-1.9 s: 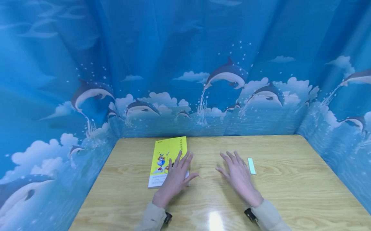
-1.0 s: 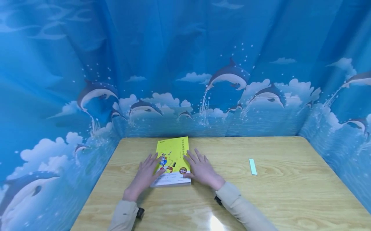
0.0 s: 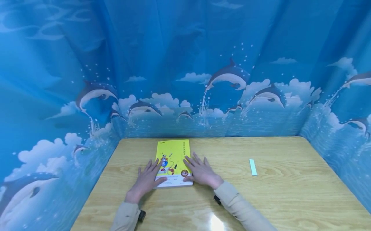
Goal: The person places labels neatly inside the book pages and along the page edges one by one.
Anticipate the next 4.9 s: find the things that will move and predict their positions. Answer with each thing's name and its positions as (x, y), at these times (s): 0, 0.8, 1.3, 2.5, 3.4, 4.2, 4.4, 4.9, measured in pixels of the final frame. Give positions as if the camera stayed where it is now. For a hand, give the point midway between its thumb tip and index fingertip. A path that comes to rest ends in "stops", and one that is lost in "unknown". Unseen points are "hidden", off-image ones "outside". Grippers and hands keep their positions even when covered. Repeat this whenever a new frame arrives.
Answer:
yellow paperback book: (173, 162) (178, 163) (181, 163) (188, 164) (193, 165) (198, 168) (199, 168) (201, 169)
left hand: (164, 169) (169, 170) (172, 170) (178, 171) (183, 172) (188, 174) unknown

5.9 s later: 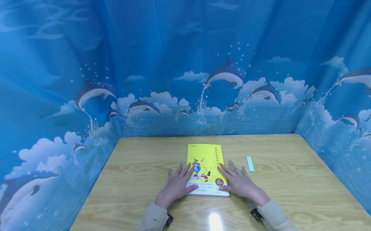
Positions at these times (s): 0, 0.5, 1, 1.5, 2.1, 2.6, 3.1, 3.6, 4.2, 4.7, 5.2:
yellow paperback book: (207, 169) (208, 170) (210, 170) (212, 172) stops
right hand: (217, 178) (219, 179) (221, 180) (224, 181) (224, 182) (224, 183) (225, 183) (225, 184) (225, 184) (225, 184) (228, 177)

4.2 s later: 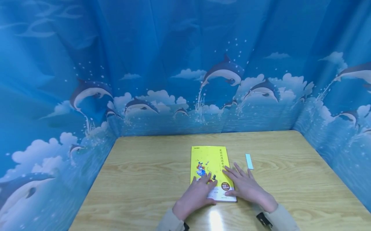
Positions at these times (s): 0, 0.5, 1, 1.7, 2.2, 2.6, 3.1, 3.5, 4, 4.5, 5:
yellow paperback book: (211, 172) (211, 173) (211, 173) (211, 171) (210, 170) (210, 170) (207, 171) (203, 172) (200, 172) (196, 172) (195, 172)
left hand: (216, 193) (216, 193) (216, 193) (214, 186) (214, 186) (214, 184) (198, 160) (193, 152) (191, 164) (184, 168) (186, 171)
right hand: (223, 183) (224, 183) (227, 176) (232, 168) (219, 170) (214, 172) (205, 165) (197, 165) (195, 169) (195, 172) (196, 177)

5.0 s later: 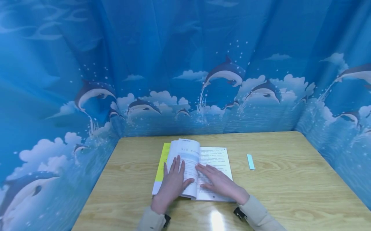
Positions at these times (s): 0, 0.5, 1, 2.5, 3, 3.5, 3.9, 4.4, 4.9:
left hand: (188, 171) (190, 172) (190, 175) (193, 171) (198, 174) stops
right hand: (198, 176) (200, 180) (202, 182) (213, 180) (218, 182) (221, 179) (242, 161) (250, 164) (251, 165)

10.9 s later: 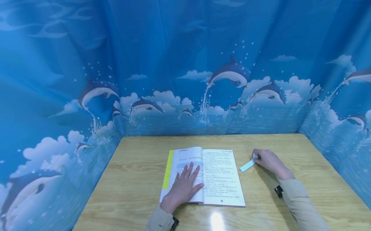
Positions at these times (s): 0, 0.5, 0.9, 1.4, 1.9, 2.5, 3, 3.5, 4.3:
single light blue sticky label: hidden (256, 156) (257, 157) (252, 159) (245, 160) (239, 160) (238, 160) stops
right hand: (253, 160) (253, 159) (252, 159) (246, 160) (240, 159) (235, 161) stops

